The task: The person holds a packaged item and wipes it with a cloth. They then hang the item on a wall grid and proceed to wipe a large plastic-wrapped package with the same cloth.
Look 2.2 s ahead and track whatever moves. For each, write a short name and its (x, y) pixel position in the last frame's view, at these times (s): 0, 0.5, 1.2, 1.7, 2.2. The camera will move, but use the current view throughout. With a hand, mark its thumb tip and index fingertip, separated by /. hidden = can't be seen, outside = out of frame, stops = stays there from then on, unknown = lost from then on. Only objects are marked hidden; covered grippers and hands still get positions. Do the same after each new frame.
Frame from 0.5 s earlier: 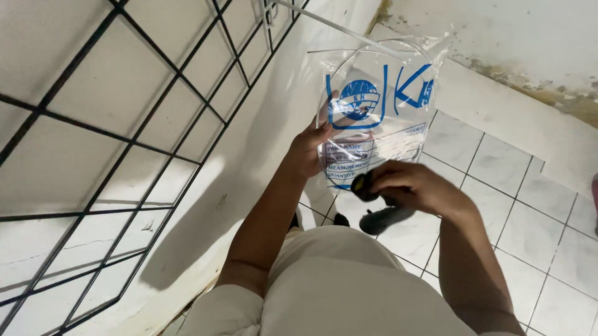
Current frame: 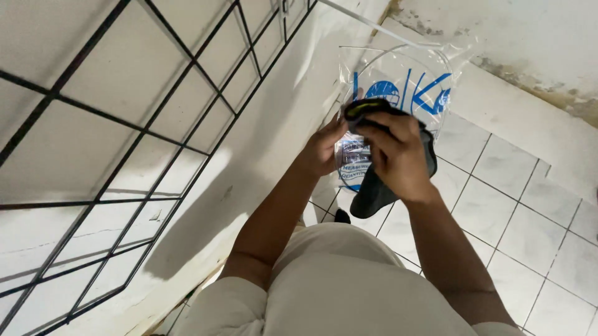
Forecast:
clear plastic cable package with blue print: (397, 98) (376, 92) (380, 126) (377, 103) (399, 111)
dark gray and yellow cloth: (388, 159) (380, 184) (419, 198) (383, 185) (466, 141)
left hand: (353, 131)/(360, 100) (322, 109)/(333, 76) (316, 114)/(324, 92) (356, 85)/(391, 72) (365, 87)/(418, 78)
right hand: (370, 135)/(358, 129) (385, 173)/(375, 167) (424, 148)/(428, 131) (356, 171)/(369, 155) (491, 126)/(518, 119)

